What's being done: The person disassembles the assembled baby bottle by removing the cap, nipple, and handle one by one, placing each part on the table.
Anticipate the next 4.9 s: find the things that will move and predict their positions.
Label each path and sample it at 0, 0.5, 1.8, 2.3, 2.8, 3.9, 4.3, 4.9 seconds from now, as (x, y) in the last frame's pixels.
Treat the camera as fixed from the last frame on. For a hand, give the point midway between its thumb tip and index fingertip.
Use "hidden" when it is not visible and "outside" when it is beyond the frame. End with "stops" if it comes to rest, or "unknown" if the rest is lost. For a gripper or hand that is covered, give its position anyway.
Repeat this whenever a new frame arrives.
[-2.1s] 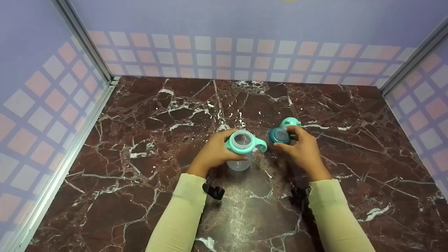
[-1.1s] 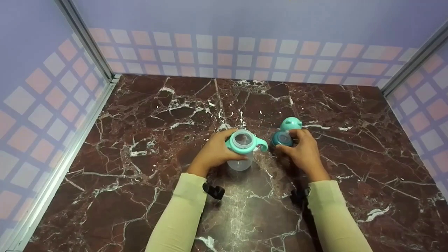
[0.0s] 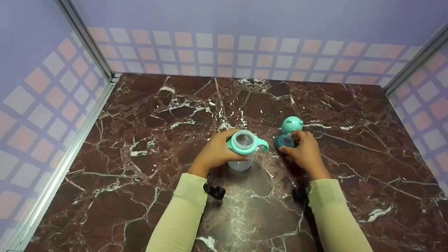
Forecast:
right hand: (283, 138) (285, 139) (286, 138) (286, 134) (281, 132) (270, 136) (266, 138) (262, 140)

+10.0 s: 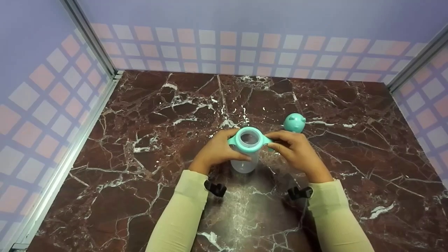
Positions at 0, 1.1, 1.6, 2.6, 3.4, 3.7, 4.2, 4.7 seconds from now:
mint green handle ring: (249, 140) (251, 140) (258, 133) (272, 121) (277, 120) (278, 120) (280, 120) (283, 120)
right hand: (263, 139) (266, 139) (273, 133) (286, 125) (291, 124) (292, 124) stops

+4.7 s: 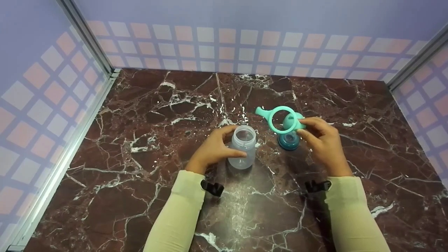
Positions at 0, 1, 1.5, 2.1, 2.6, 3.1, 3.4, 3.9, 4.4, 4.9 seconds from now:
mint green handle ring: (282, 120) (287, 121) (291, 120) (293, 119) stops
right hand: (295, 124) (299, 126) (301, 125) (304, 124) stops

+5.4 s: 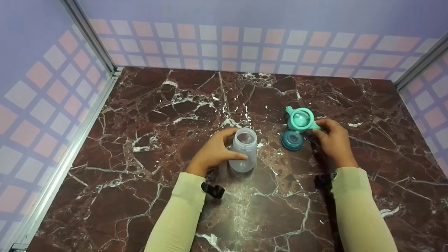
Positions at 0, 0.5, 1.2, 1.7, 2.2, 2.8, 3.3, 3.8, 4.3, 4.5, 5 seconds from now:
right hand: (312, 124) (311, 125) (311, 127) (310, 127) (310, 127) (310, 126) (310, 123) (305, 122) (301, 121) (298, 122) (290, 125)

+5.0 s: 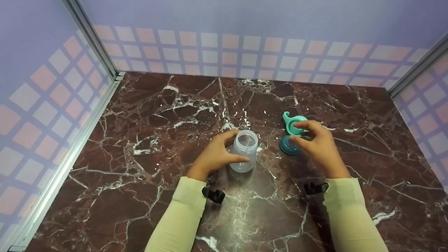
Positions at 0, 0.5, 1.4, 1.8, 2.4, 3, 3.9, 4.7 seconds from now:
right hand: (289, 129) (284, 130) (275, 135) (271, 137) (266, 140) (260, 143) (254, 146) (252, 146)

